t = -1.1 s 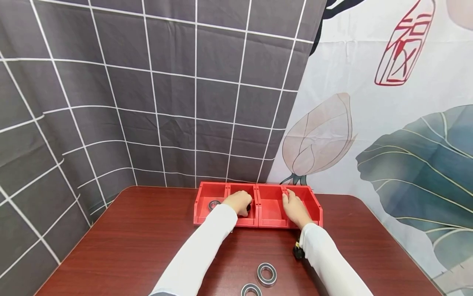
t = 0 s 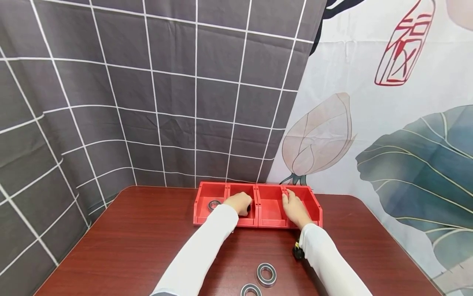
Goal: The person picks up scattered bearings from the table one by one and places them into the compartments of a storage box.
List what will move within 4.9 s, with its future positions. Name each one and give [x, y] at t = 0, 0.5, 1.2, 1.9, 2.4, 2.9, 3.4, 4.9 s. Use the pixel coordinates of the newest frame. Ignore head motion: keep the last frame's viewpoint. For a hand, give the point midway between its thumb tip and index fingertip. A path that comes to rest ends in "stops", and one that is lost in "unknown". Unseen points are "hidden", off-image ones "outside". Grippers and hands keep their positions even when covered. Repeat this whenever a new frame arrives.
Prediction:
left hand: [249, 213] [249, 214] [249, 212] [250, 208] [252, 199] [246, 192] [239, 190] [230, 193]

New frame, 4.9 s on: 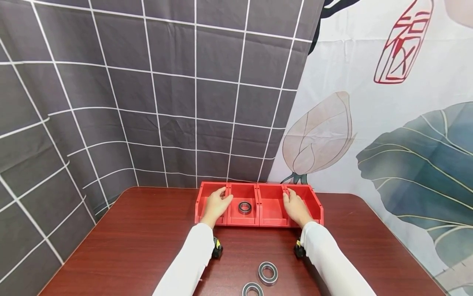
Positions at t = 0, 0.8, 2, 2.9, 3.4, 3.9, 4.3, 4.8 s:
right hand: [289, 193] [289, 195] [276, 240] [269, 278] [264, 280] [263, 280] [264, 279] [266, 270]

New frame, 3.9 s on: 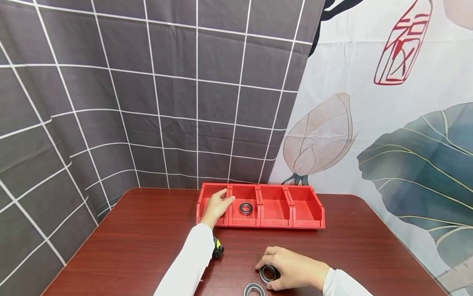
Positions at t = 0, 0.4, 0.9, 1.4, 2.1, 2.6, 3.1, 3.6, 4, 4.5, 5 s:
metal ball bearing: [269, 274] [270, 273] [271, 265] [273, 253] [277, 232] [277, 218] [276, 212] [274, 204] [271, 202] stops
right hand: [265, 281] [266, 280] [268, 271] [269, 255] [273, 235] [273, 220] [273, 213] [272, 206] [270, 203] stops

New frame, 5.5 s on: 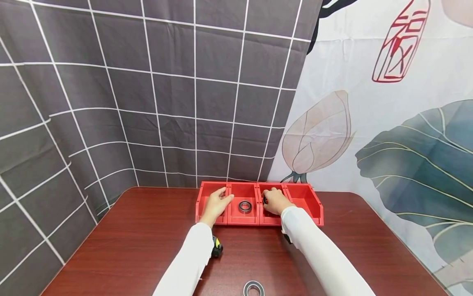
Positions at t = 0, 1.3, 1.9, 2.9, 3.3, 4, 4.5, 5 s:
right hand: [266, 202] [265, 206] [265, 206] [267, 203] [266, 205] [269, 211] [267, 217] [259, 232]

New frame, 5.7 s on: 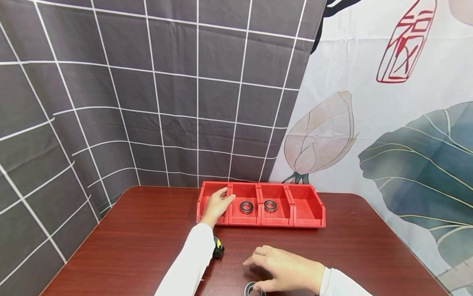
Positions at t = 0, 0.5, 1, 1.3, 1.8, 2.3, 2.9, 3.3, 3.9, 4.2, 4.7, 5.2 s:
metal ball bearing: [255, 292] [255, 292] [254, 293] [254, 293] [255, 294] [257, 294] [262, 290] [266, 279] [277, 252] [284, 243] [293, 227] [301, 218]
right hand: [252, 280] outside outside outside outside outside outside [259, 285] [272, 256] [280, 248] [290, 231] [296, 218]

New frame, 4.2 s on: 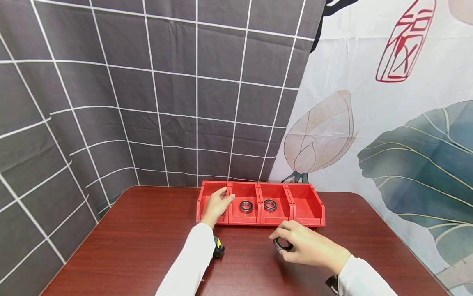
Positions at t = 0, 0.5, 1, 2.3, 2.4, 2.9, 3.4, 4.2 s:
metal ball bearing: [284, 243] [293, 227] [300, 217] [303, 207] [303, 206] [301, 205] [298, 204] [297, 204]
right hand: [280, 247] [290, 230] [296, 218] [301, 206] [301, 205] stops

